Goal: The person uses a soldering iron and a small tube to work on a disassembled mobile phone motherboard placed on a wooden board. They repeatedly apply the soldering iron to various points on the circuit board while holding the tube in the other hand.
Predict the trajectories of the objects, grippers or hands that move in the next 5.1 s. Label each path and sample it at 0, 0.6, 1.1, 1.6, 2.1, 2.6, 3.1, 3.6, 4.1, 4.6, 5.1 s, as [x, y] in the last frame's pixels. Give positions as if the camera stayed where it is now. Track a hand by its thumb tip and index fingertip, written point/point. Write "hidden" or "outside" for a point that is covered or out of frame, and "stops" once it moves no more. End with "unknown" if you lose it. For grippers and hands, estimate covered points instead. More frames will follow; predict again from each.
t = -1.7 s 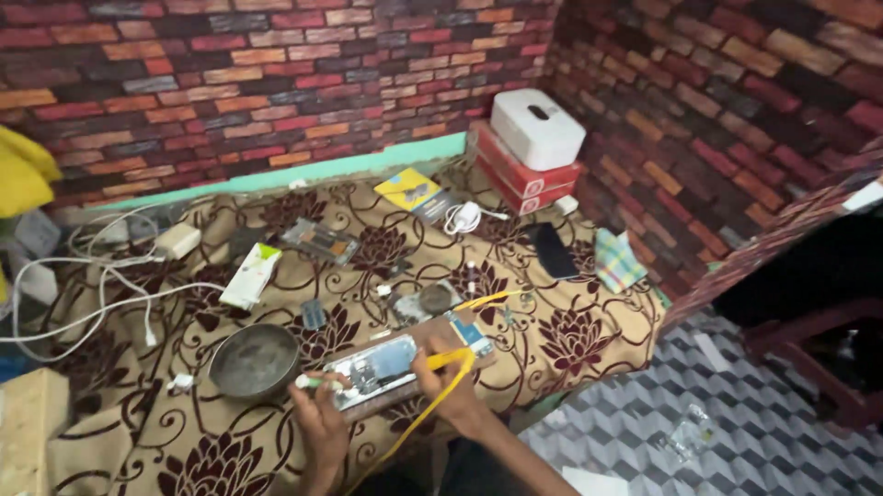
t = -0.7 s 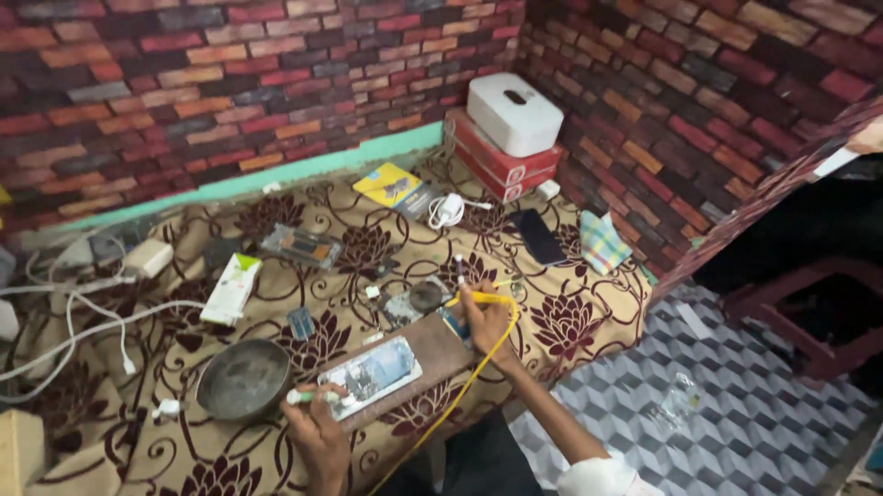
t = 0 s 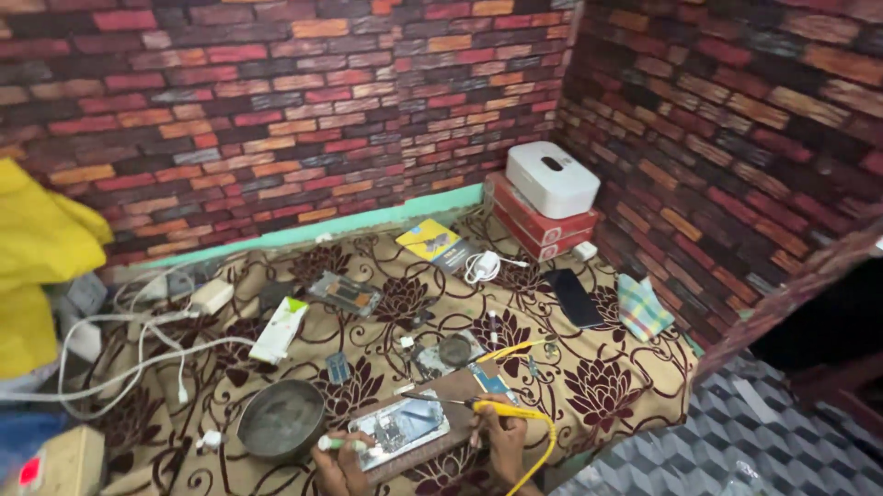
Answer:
yellow soldering iron: [484, 406] [493, 416] [484, 432] [484, 427] [479, 430] [475, 429] [445, 412] [433, 407] [430, 418] [459, 431] [517, 382]
small green tube with white cap: [338, 444] [320, 454] [321, 461] [321, 450] stops
left hand: [343, 441]/[342, 438] [331, 450]/[327, 446] [326, 456]/[325, 449] [329, 445]/[326, 443] stops
right hand: [487, 406]/[481, 401] [504, 404]/[496, 415] [490, 412]/[487, 420] [486, 417]/[484, 426] [487, 415]/[482, 424] [476, 416]/[478, 426] [432, 415]/[442, 419] [416, 399]/[435, 413] [410, 408]/[433, 419] [453, 418]/[467, 431] [507, 377]/[509, 370]

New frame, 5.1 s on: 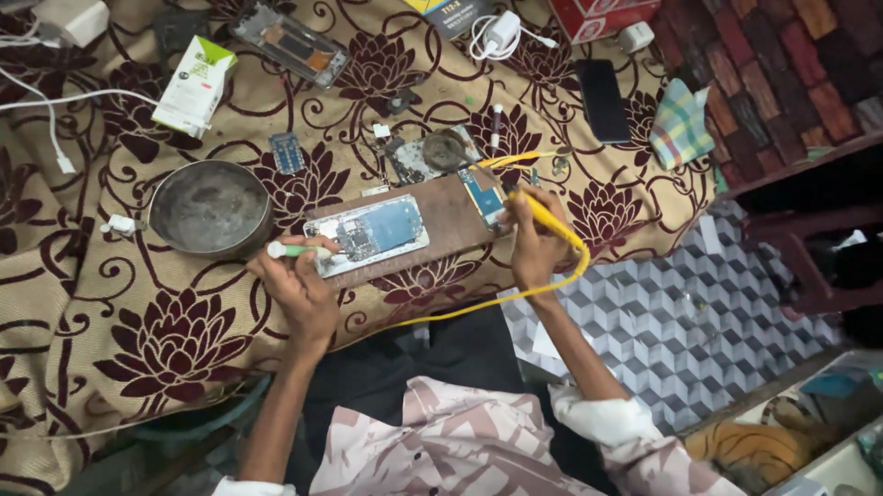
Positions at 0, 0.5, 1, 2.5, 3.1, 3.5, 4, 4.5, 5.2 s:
yellow soldering iron: [530, 207] [514, 176] [498, 171] [471, 235] [473, 237] [467, 236] [459, 238] [438, 215] [436, 225]
left hand: [305, 248]/[300, 246] [302, 249]/[294, 239] [301, 240]/[295, 234] [309, 239]/[304, 234] [307, 242]/[302, 236] [307, 239]/[303, 236] [306, 241]/[301, 233] stops
right hand: [521, 199]/[523, 191] [501, 167]/[501, 167] [488, 157]/[492, 153] [479, 222]/[474, 234] [482, 225]/[477, 237] [472, 225]/[472, 238] [457, 229]/[463, 239] [413, 205]/[439, 226] [417, 206]/[438, 234]

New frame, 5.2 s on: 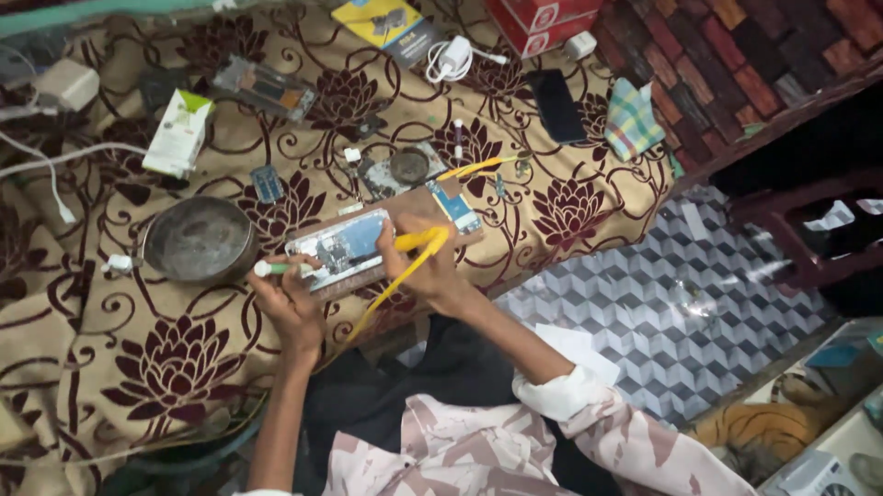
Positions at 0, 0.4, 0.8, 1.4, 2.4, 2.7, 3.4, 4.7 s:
yellow soldering iron: [402, 244] [416, 238] [422, 246] [468, 241] [471, 200] [466, 199] [473, 197] [448, 253]
right hand: [382, 227]/[404, 251] [401, 228]/[419, 246] [408, 236]/[425, 252] [460, 224]/[457, 236] [459, 184]/[455, 186] [454, 187]/[452, 189] [464, 198]/[469, 185] [469, 238]/[454, 247]

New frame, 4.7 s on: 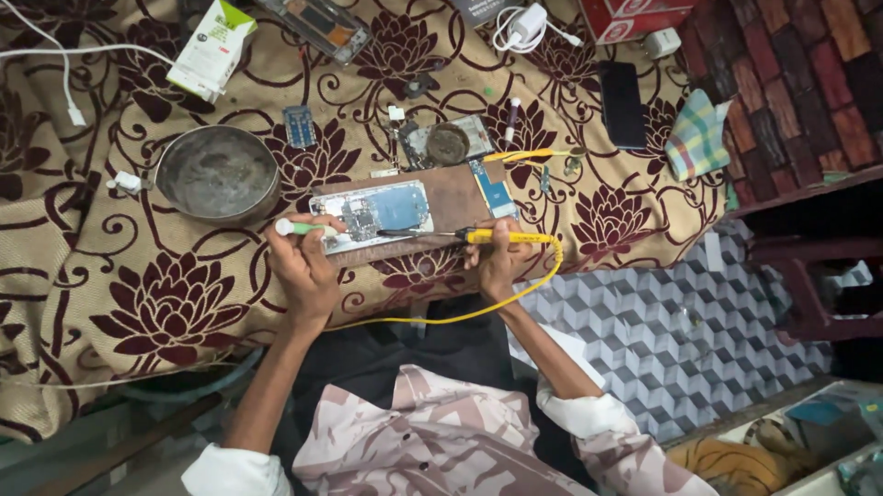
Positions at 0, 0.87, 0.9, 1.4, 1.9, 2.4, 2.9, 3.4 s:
yellow soldering iron: [476, 236] [485, 237] [483, 237] [480, 235] [474, 232] [459, 221] [441, 218] [453, 207]
right hand: [503, 225]/[484, 231] [511, 222]/[493, 230] [510, 222]/[493, 230] [503, 222]/[488, 230] [490, 219]/[484, 231] [457, 205]/[464, 219] [436, 214]/[423, 200] [454, 181]/[457, 206]

